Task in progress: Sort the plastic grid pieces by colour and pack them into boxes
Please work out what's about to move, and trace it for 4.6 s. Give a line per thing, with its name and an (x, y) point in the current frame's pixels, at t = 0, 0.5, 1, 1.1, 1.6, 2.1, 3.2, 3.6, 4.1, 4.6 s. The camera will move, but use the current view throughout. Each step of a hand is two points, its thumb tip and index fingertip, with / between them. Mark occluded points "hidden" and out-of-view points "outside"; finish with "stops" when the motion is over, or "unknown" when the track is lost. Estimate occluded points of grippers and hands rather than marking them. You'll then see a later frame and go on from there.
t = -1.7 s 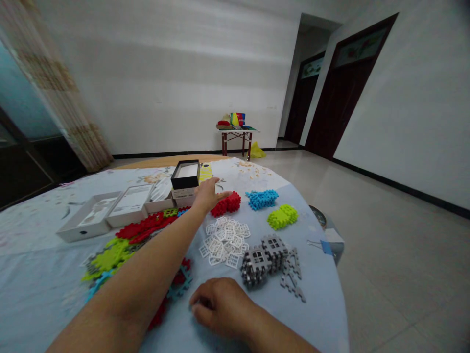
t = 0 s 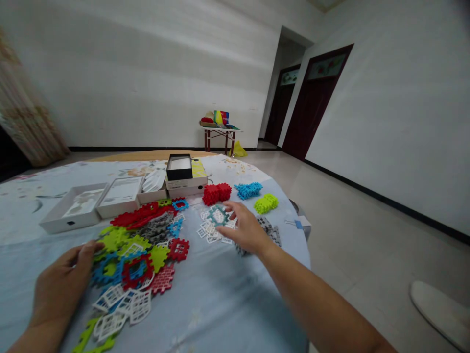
blue square frame piece: (218, 215) (255, 188) hidden hidden hidden hidden hidden hidden hidden hidden
blue grid tile: (175, 227) (175, 227) (175, 227) (175, 227) (175, 227) (174, 227) (241, 188) hidden hidden hidden
blue square frame piece: (136, 267) (136, 267) (136, 267) (136, 267) (136, 267) (136, 267) (136, 267) (136, 267) (133, 267) (147, 263)
red square frame piece: (138, 271) (138, 271) (138, 271) (138, 271) (138, 271) (138, 271) (138, 271) (138, 271) (139, 273) (160, 275)
right hand: (219, 228)/(223, 203) (257, 190)/(263, 182) (257, 181)/(260, 177) (254, 182)/(255, 178) (186, 236)/(183, 231) (174, 236)/(177, 228) (242, 176)/(243, 176) (217, 183)/(215, 184) (130, 280)/(129, 258) (144, 277)/(143, 267)

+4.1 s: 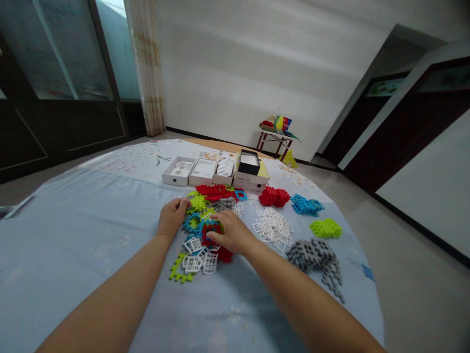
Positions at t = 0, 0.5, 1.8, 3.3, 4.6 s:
blue square frame piece: (210, 227) (221, 229) (305, 198) hidden hidden
red square frame piece: (211, 233) (226, 243) (224, 248) stops
red square frame piece: (241, 231) (241, 231) (241, 231) (242, 235) (269, 190)
right hand: (209, 235)/(209, 219) (219, 239)/(220, 231) (305, 203)/(308, 196) (241, 249)/(243, 229) (268, 189)/(274, 184)

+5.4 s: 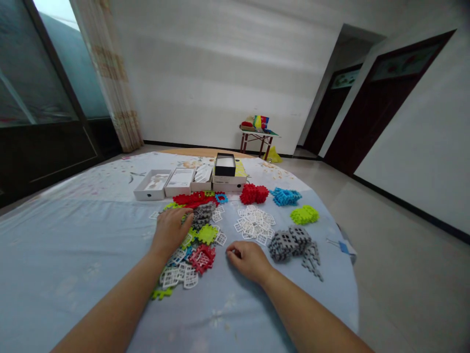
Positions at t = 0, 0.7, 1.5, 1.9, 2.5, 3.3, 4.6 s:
grey square frame piece: hidden (198, 215) (262, 256) (263, 261) stops
grey solid tile: hidden hidden hidden hidden (201, 217) (193, 217) (271, 257)
left hand: (192, 217)/(192, 214) (205, 216)/(203, 219) (257, 253)/(254, 238) (266, 256)/(262, 245) (196, 217)/(195, 216) (189, 212)/(186, 218) (218, 245)/(211, 225)
right hand: (230, 255)/(226, 255) (222, 275)/(218, 269) unknown

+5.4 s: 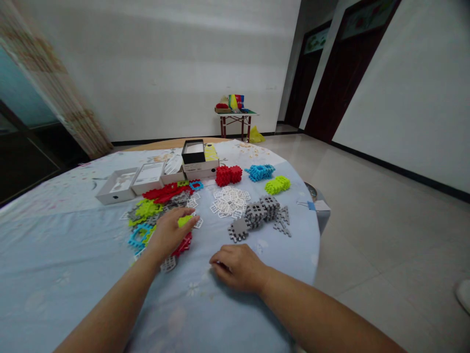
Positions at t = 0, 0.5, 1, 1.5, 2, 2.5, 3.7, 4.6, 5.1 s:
lime green solid tile: (185, 222) (185, 222) (185, 222) (185, 222) (185, 222) (185, 222) (185, 222) (167, 220) (188, 206)
left hand: (198, 218)/(195, 212) (183, 221)/(182, 220) (182, 220)/(182, 218) (173, 218)/(175, 216) (168, 217)/(169, 215) (174, 222)/(175, 220) (161, 218)/(158, 214) (127, 223)/(131, 221) (126, 223)/(130, 223)
right hand: (215, 267)/(211, 265) (224, 249)/(219, 246) (237, 238)/(228, 221) (237, 243)/(228, 225) (230, 243)/(222, 226) (208, 265)/(204, 262) (209, 266)/(203, 265) (168, 229)/(169, 213) (189, 218)/(191, 201)

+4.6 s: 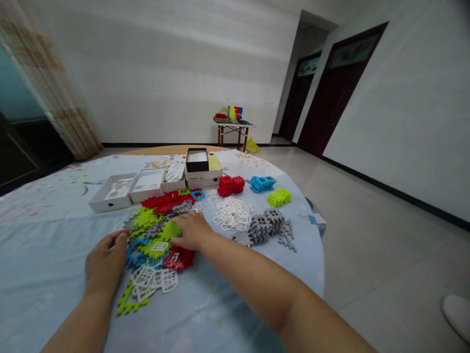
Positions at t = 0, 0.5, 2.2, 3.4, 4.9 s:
red square frame piece: (178, 258) (178, 258) (178, 258) (184, 259) (237, 201)
lime green solid tile: (171, 231) (196, 217) (276, 193) hidden hidden
right hand: (170, 242)/(172, 224) (195, 230)/(196, 212) (280, 193)/(272, 186) (181, 276)/(172, 253) (237, 210)/(231, 192)

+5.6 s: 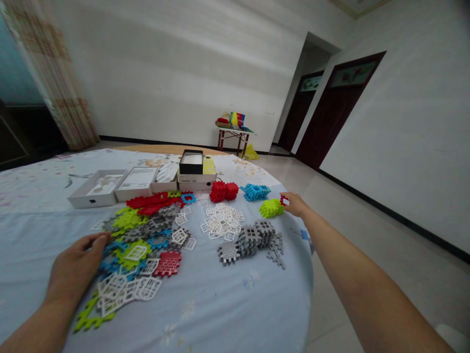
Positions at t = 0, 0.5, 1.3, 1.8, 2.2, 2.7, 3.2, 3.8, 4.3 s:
red square frame piece: (284, 201) (277, 202) (278, 200) (253, 183) (227, 187) hidden hidden hidden hidden
white lattice piece: (179, 236) (179, 236) (179, 236) (179, 236) (179, 236) (179, 236) (173, 246) (203, 225) hidden
right hand: (286, 206)/(279, 195) (284, 200)/(277, 193) (276, 201)/(282, 199) (252, 186)/(257, 181) (229, 182)/(236, 177) (194, 221)/(191, 215) (181, 249)/(172, 238) (204, 221)/(203, 220) (187, 259)/(183, 259)

